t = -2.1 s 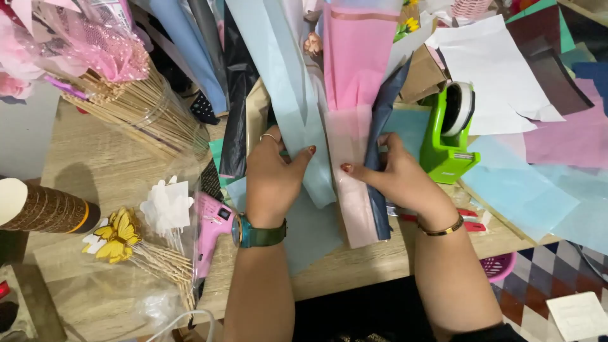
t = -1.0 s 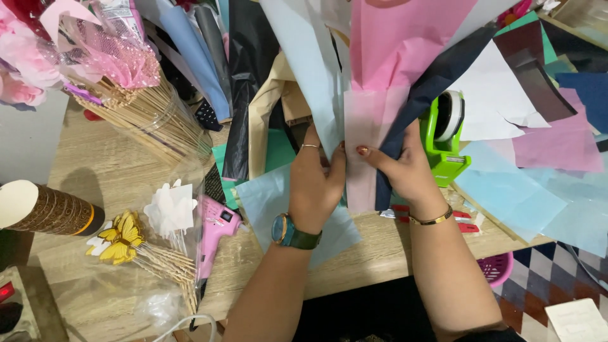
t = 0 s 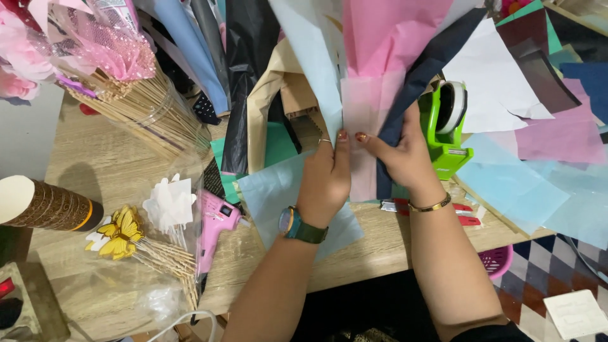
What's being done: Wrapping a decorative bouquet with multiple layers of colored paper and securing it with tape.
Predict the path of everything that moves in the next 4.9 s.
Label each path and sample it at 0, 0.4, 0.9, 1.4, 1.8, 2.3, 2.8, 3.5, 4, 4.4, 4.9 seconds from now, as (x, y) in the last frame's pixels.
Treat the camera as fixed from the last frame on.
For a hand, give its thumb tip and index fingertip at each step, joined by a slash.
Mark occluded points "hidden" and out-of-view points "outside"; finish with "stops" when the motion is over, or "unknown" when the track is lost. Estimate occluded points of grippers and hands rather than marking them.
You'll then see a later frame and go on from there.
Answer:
bouquet wrapped in pink, light blue and navy paper: (372, 71) (359, 76) (351, 77) (367, 71) (367, 71) (408, 64) (415, 60) (410, 64) (422, 60) (429, 63) (443, 74)
left hand: (344, 136)/(339, 141) (378, 135)/(339, 131) (382, 146)/(321, 102) (341, 135)/(325, 107) (348, 132)/(328, 104) (362, 137)/(353, 101) (371, 139)/(355, 108) (384, 155)/(363, 125) (406, 162)/(363, 102) (416, 162)/(374, 109) (423, 169)/(382, 116)
right hand: (362, 133)/(397, 79) (340, 140)/(383, 83) (355, 135)/(379, 85) (390, 116)/(402, 79) (346, 155)/(399, 83) (371, 129)/(425, 76) (373, 124)/(428, 78) (374, 131)/(423, 81) (372, 123)/(404, 88) (425, 132)/(435, 111) (461, 143)/(450, 144)

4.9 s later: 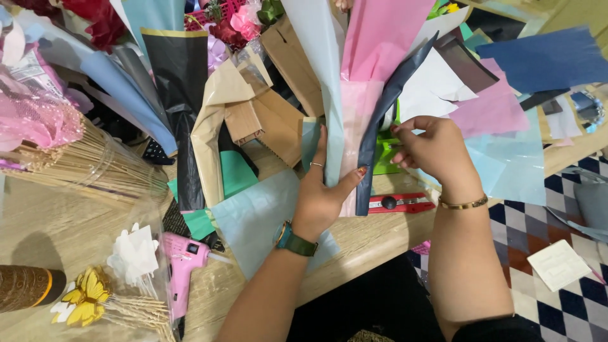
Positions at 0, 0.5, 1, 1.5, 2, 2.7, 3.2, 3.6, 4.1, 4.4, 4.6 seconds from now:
bouquet wrapped in pink, light blue and navy paper: (363, 80) (353, 80) (348, 76) (349, 79) (349, 80) (340, 81) (342, 78) (317, 73) (337, 74) (336, 79) (340, 82)
left hand: (365, 169)/(322, 126) (360, 169)/(316, 130) (352, 168)/(310, 127) (352, 170)/(311, 126) (351, 171)/(313, 127) (343, 164)/(302, 124) (345, 162)/(300, 117) (333, 158)/(286, 125) (320, 161)/(316, 126) (351, 163)/(306, 130) (355, 169)/(336, 147)
right hand: (399, 136)/(391, 139) (401, 162)/(403, 178) (398, 174)/(396, 182) (365, 164)/(356, 168) (354, 155)/(343, 157) (327, 155)/(347, 108) (340, 136)/(365, 111) (333, 154)/(358, 125) (348, 147)/(369, 106) (354, 153)/(356, 115) (371, 150)/(351, 144)

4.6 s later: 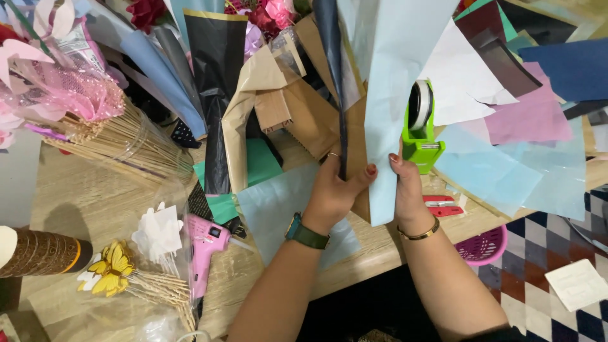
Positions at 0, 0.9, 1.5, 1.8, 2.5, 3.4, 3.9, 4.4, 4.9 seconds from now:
bouquet wrapped in pink, light blue and navy paper: (375, 76) (385, 78) (378, 78) (373, 77) (377, 79) (376, 79) (376, 78) (370, 84) (324, 84)
left hand: (385, 167)/(365, 143) (393, 159)/(352, 136) (393, 155)/(350, 132) (392, 151)/(345, 130) (380, 159)/(367, 138) (377, 164)/(337, 125) (372, 156)/(351, 124) (356, 154)/(370, 143) (337, 137)/(301, 114)
right hand: (400, 149)/(378, 141) (426, 131)/(429, 132) (432, 159)/(433, 167) (438, 159)/(436, 168) (414, 157)/(402, 160) (368, 152)/(402, 78) (380, 138)/(441, 66) (371, 162)/(386, 104) (326, 185)/(356, 120)

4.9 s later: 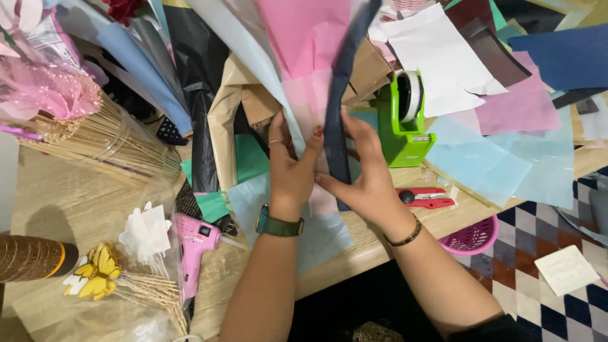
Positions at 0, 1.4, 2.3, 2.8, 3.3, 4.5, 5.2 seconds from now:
bouquet wrapped in pink, light blue and navy paper: (310, 76) (295, 92) (308, 89) (304, 85) (318, 75) stops
pink paper sheet: (518, 103) (518, 103) (518, 103) (518, 103) (518, 103) (543, 61) (528, 72)
dark blue paper sheet: (562, 58) (562, 58) (562, 58) (562, 58) (562, 58) (606, 32) (590, 47)
left hand: (326, 131)/(289, 108) (307, 124)/(252, 87) (329, 147)/(288, 103) (323, 138)/(259, 115) (390, 153)/(385, 142) (498, 98)/(508, 72) (495, 120)/(504, 67)
right hand: (315, 180)/(344, 113) (327, 139)/(333, 93) (331, 138)/(352, 92) (331, 136)/(334, 110) (373, 120)/(368, 101) (543, 105)/(584, 68) (511, 118)/(521, 102)

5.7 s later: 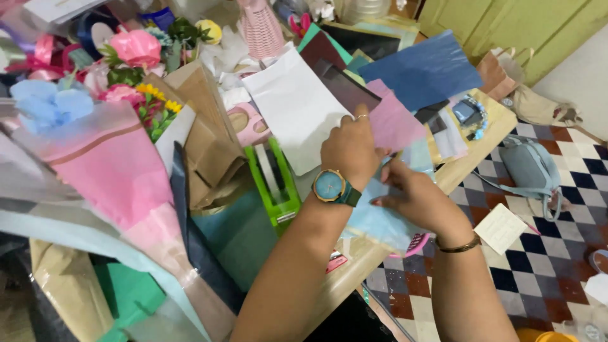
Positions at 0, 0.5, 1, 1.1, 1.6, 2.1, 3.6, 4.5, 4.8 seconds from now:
light blue paper sheet with gold edge: (380, 204) (373, 130) (274, 181) (263, 188) (176, 211) (182, 195) (195, 187) (189, 203) (206, 188)
pink paper sheet: (391, 119) (385, 129) (379, 139) stops
left hand: (381, 151)/(362, 118) (376, 150)/(324, 105) (201, 240)/(161, 200) (188, 259)/(153, 224) (160, 280)/(139, 252) (176, 279)/(148, 262) (177, 294)/(143, 288) (180, 279)/(146, 268) (187, 278)/(162, 287)
right hand: (377, 205)/(380, 182) (384, 165)/(394, 140) (283, 243)/(279, 187) (268, 249)/(265, 191) (178, 258)/(152, 212) (198, 246)/(188, 225) (184, 279)/(177, 240) (187, 261)/(191, 220) (186, 244)/(184, 218)

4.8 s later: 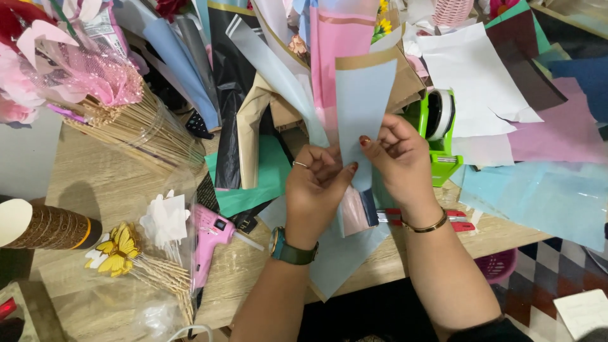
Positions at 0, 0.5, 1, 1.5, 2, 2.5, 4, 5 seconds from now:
light blue paper sheet with gold edge: (361, 114) (366, 113) (359, 119) (358, 117) (341, 104) (343, 95) (344, 161) (359, 160)
left hand: (355, 165)/(330, 164) (350, 180)/(338, 176) (354, 176)/(330, 168) (347, 162)/(323, 150) (328, 153)/(312, 152) (336, 157)/(313, 146) (345, 203)/(337, 210) (346, 194)/(323, 192)
right hand: (358, 140)/(366, 118) (377, 124)/(385, 115) (371, 127)/(379, 118) (351, 141)/(362, 115) (341, 155)/(359, 116) (350, 150)/(363, 124) (356, 210)/(358, 183) (357, 217)/(350, 194)

